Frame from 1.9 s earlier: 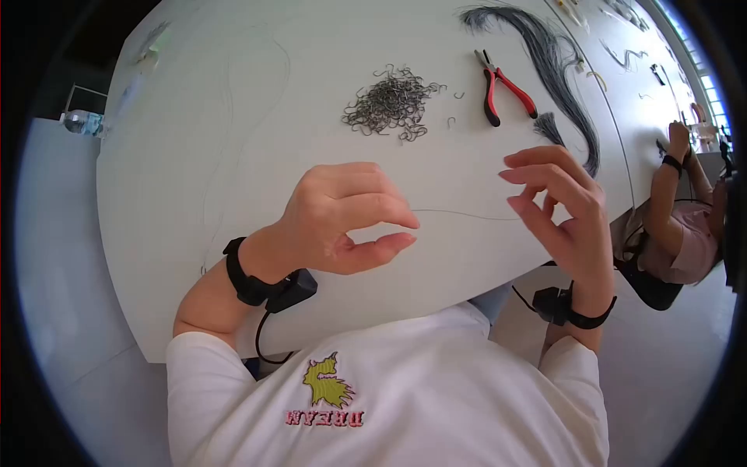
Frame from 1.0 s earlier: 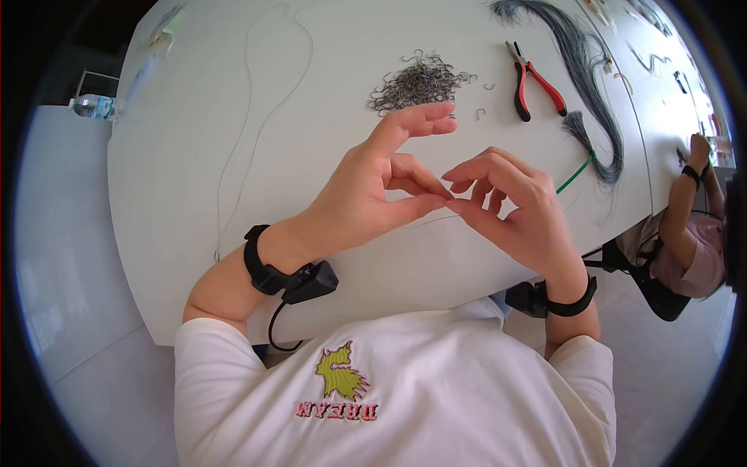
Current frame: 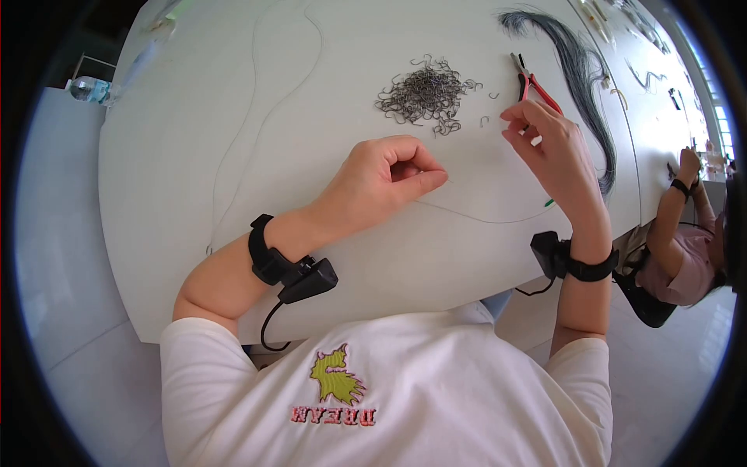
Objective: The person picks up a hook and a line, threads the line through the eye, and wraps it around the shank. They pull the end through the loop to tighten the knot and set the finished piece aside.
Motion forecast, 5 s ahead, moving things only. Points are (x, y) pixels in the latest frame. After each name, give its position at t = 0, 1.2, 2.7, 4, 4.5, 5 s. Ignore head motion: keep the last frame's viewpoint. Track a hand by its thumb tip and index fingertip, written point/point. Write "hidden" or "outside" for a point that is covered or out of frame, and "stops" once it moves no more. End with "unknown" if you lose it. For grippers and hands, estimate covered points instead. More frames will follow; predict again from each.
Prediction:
thin gray fishing line: (479, 219) (464, 210) (452, 202) (448, 218) (441, 207) (443, 205)
small metal fishhook: (483, 120) (448, 165) (440, 158) (450, 164) (441, 182) (445, 175)
left hand: (439, 180)/(431, 185) (433, 167)/(434, 164) (430, 154)/(433, 156) (440, 166)/(436, 170) (437, 162)/(438, 167) (435, 158)/(436, 163)
right hand: (510, 132)/(513, 122) (459, 175)/(461, 178) (456, 158)/(463, 160) (460, 169)/(460, 167) (458, 182)/(463, 178) (462, 176)/(467, 177)

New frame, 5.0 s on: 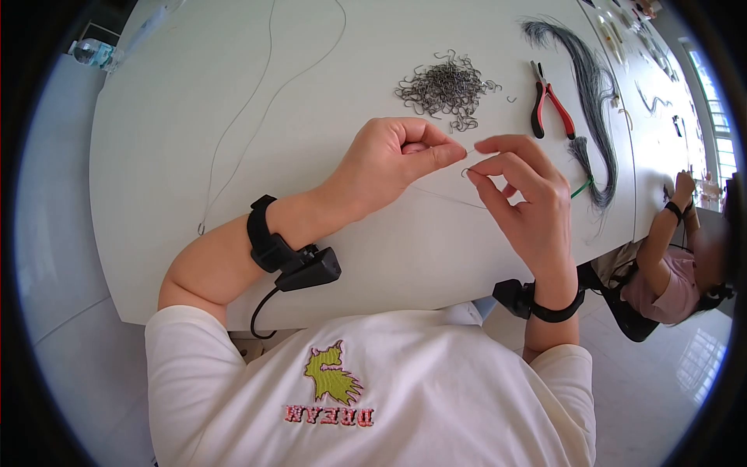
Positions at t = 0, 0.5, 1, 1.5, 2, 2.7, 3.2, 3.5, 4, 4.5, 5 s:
thin gray fishing line: (458, 201) (459, 201) (462, 201) (459, 203) (461, 210) (459, 201) (497, 204) (494, 215) (499, 265) (472, 288) (472, 287)
small metal fishhook: (465, 172) (465, 161) (466, 153) (462, 151) (462, 158) (466, 160) (463, 171) (462, 177) (477, 208) (477, 219) (475, 221)
left hand: (456, 153)/(454, 158) (459, 154)/(458, 156) (456, 154)/(453, 157) (459, 148)/(457, 154) (465, 143)/(466, 157) (459, 161)/(456, 161) (453, 169)/(449, 170) (456, 175)/(450, 177) (468, 200)/(463, 207) (469, 216)/(464, 216) (465, 218)/(462, 219)
right hand: (481, 174)/(487, 176) (474, 166)/(484, 167) (481, 162)/(488, 157) (468, 168)/(484, 149) (479, 166)/(483, 164) (479, 169)/(486, 170) (525, 188)/(533, 190) (586, 186)/(585, 196) (527, 212)/(534, 213) (500, 183)/(495, 189) (478, 167)/(468, 174)

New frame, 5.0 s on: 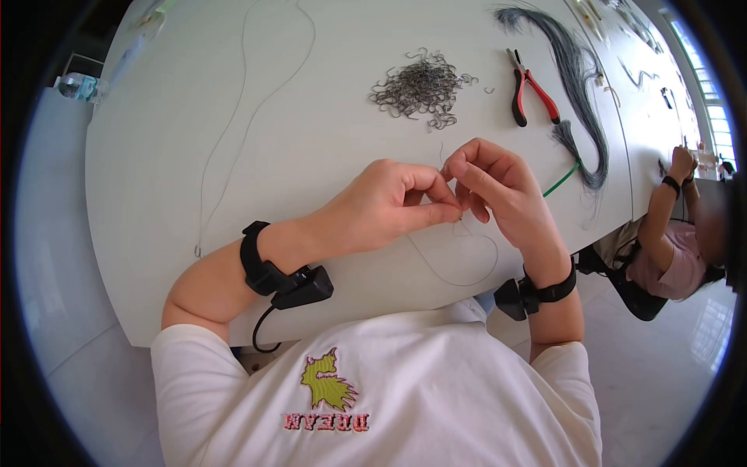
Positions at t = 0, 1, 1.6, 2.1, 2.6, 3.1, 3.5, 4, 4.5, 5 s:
small metal fishhook: (459, 218) (454, 186) (451, 174) (452, 174) (451, 172) (448, 169) (448, 173) stops
left hand: (448, 217)/(446, 217) (441, 186)/(444, 185) (433, 173)/(435, 171) (435, 176)/(436, 172) (435, 176)/(436, 172) (431, 169)/(431, 170) (433, 174)/(433, 175) (444, 179)/(443, 175) (443, 179)/(436, 179) (437, 177)/(433, 176)
right hand: (455, 164)/(447, 172) (487, 159)/(483, 150) (475, 169)/(473, 164) (474, 175)/(476, 171) (468, 183)/(470, 175) (457, 177)/(464, 172) (463, 185)/(466, 178) (468, 186)/(470, 180) (463, 184)/(468, 180) (476, 180)/(477, 166)

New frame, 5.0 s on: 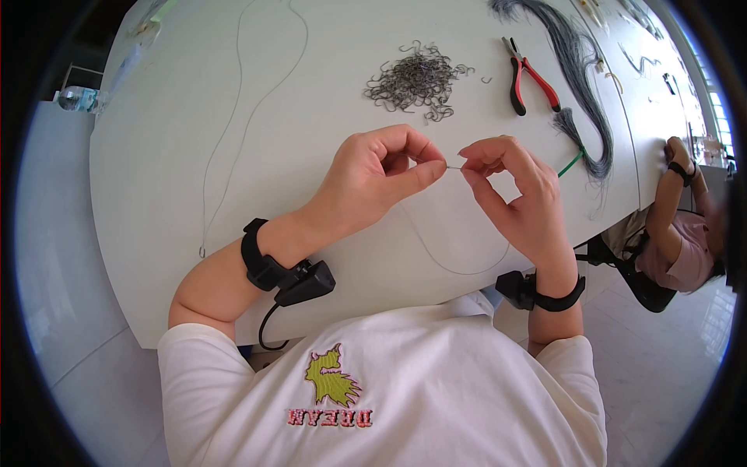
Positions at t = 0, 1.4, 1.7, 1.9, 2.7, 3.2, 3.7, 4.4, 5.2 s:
thin gray fishing line: (467, 274) (454, 259) (456, 262) (458, 263) (451, 251) (452, 248) (454, 244) (440, 233) (438, 229)
small metal fishhook: (449, 167) (441, 167) (444, 168) (441, 161) (436, 156) (438, 155) (434, 148) (444, 165) (439, 147)
left hand: (434, 170)/(430, 169) (429, 168)/(423, 166) (426, 172)/(420, 173) (432, 167)/(427, 167) (429, 164)/(424, 159) (427, 160)/(421, 158) (419, 151)/(417, 152) (424, 164)/(429, 159) (419, 150)/(423, 150)
right hand: (474, 171)/(473, 157) (462, 156)/(467, 154) (447, 163)/(447, 165) (445, 169)/(448, 170) (455, 157)/(458, 154) (439, 146)/(437, 144) (437, 157)/(438, 162) (457, 142)/(465, 145) (444, 181)/(451, 183)

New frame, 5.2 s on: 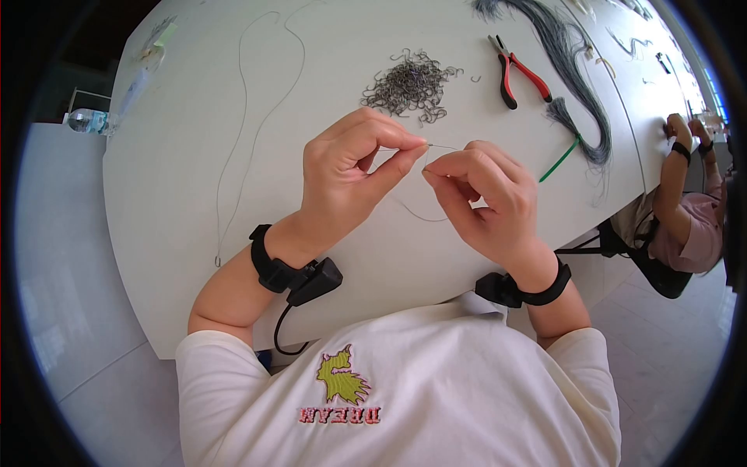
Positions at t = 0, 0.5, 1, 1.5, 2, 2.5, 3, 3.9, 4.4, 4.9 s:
thin gray fishing line: (434, 221) (434, 218) (433, 217) (437, 220) (442, 223) (445, 222) (442, 216) (456, 207) stops
small metal fishhook: (428, 144) (438, 159) (431, 145) (429, 143) (427, 143) (422, 139) (417, 135) (402, 114) (406, 120) (407, 121)
left hand: (411, 148)/(414, 147) (420, 164)/(422, 160) (416, 156)/(421, 151) (416, 149)/(414, 147) (414, 148)/(410, 148) unknown
right hand: (437, 175)/(442, 176) (442, 142)/(447, 142) (430, 171)/(440, 172) (444, 172)/(452, 172) (454, 168)/(459, 168) (465, 156)/(470, 157) (488, 143)/(491, 140) (424, 113)/(424, 112) stops

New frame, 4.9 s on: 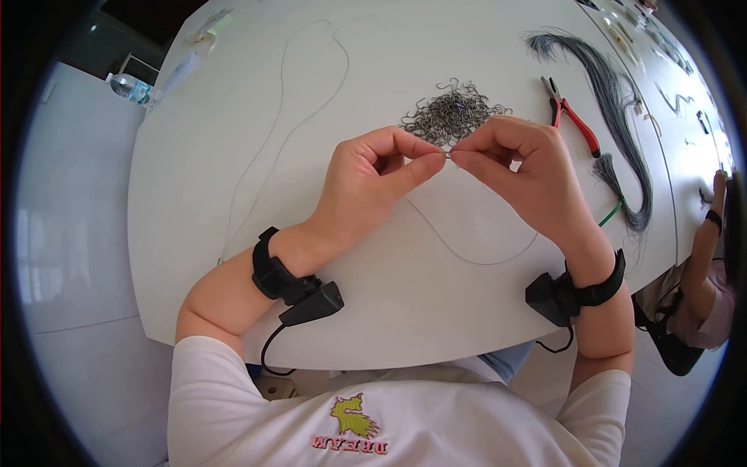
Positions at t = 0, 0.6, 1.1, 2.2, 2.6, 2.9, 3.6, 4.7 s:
small metal fishhook: (445, 156) (447, 161) (447, 162) (445, 175) (444, 174) (443, 171) (449, 175) (453, 181)
small metal fishhook: (449, 153) (451, 159) (451, 160) (449, 173) (447, 173) (458, 162) (452, 170) (455, 174)
left hand: (433, 165)/(431, 161) (433, 168)/(432, 166) (433, 161)/(440, 162) (435, 179)/(436, 176) (436, 175)/(434, 177) (433, 172)/(430, 171) (436, 178)/(432, 176) (440, 183)/(437, 181)
right hand: (464, 156)/(465, 156) (464, 165)/(467, 162) (465, 167)/(469, 163) (465, 178)/(472, 174) (466, 174)/(472, 170) (478, 161)/(482, 156) (473, 177)/(481, 174) (477, 179)/(484, 176)

